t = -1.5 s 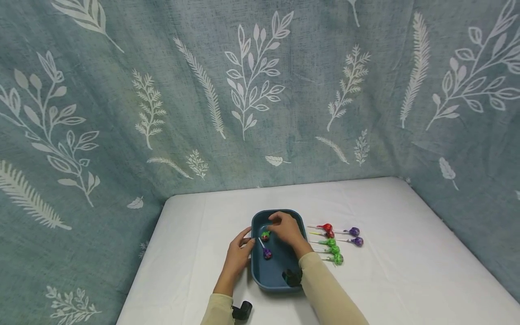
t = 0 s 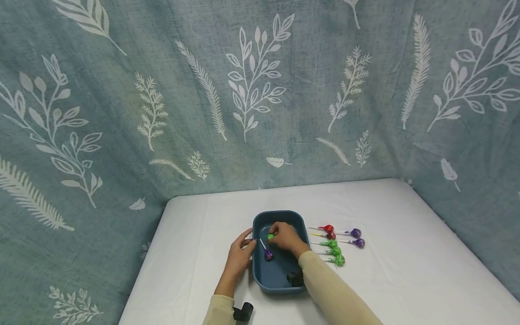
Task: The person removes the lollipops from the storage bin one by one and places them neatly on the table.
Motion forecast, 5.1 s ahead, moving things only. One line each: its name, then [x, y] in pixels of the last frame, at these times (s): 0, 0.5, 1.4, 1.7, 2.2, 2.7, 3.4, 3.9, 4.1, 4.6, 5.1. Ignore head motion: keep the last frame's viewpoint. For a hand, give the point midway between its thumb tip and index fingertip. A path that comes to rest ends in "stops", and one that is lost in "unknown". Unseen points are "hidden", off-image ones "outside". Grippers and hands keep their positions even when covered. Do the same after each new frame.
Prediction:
green lollipop: [271, 237] [275, 235] [275, 238] [274, 236] [275, 229] [286, 226] [307, 231] [328, 234] [335, 238] [352, 245] [361, 250]
right hand: [275, 235] [280, 235] [282, 238] [280, 235] [280, 229] [291, 224] [309, 229] [331, 230] [338, 234] [354, 241] [364, 246]

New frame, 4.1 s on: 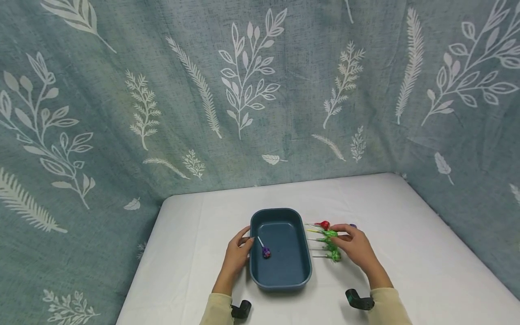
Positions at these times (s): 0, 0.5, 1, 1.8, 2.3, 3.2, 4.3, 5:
green lollipop: [331, 234] [347, 241] [357, 245] [356, 246] [356, 247] hidden [357, 249] [357, 249]
right hand: [334, 230] [349, 237] [360, 242] [363, 242] [364, 242] [337, 223] [288, 210] [272, 223]

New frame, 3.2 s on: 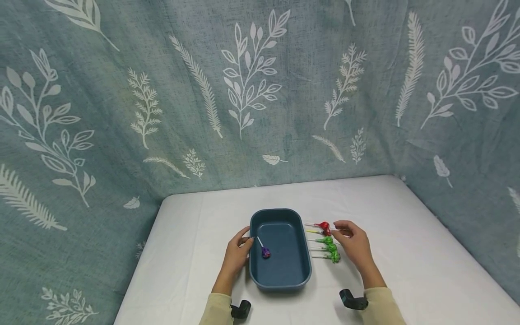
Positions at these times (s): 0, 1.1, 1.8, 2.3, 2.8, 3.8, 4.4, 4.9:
purple lollipop: [265, 252] [265, 252] [265, 252] [265, 252] [265, 248] [269, 239] [274, 233] [283, 229]
right hand: [337, 224] [288, 211] [272, 223] [270, 241] [271, 246] [276, 239] [279, 233] [288, 229]

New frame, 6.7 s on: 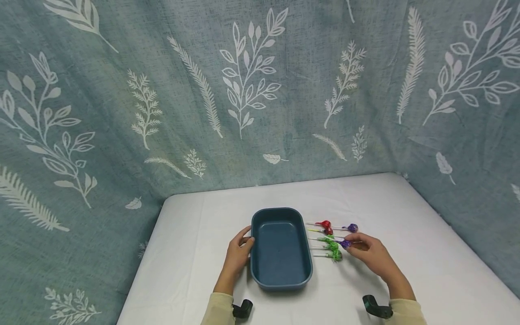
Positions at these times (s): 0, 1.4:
purple lollipop: [344, 244] [362, 260]
right hand: [347, 241] [366, 257]

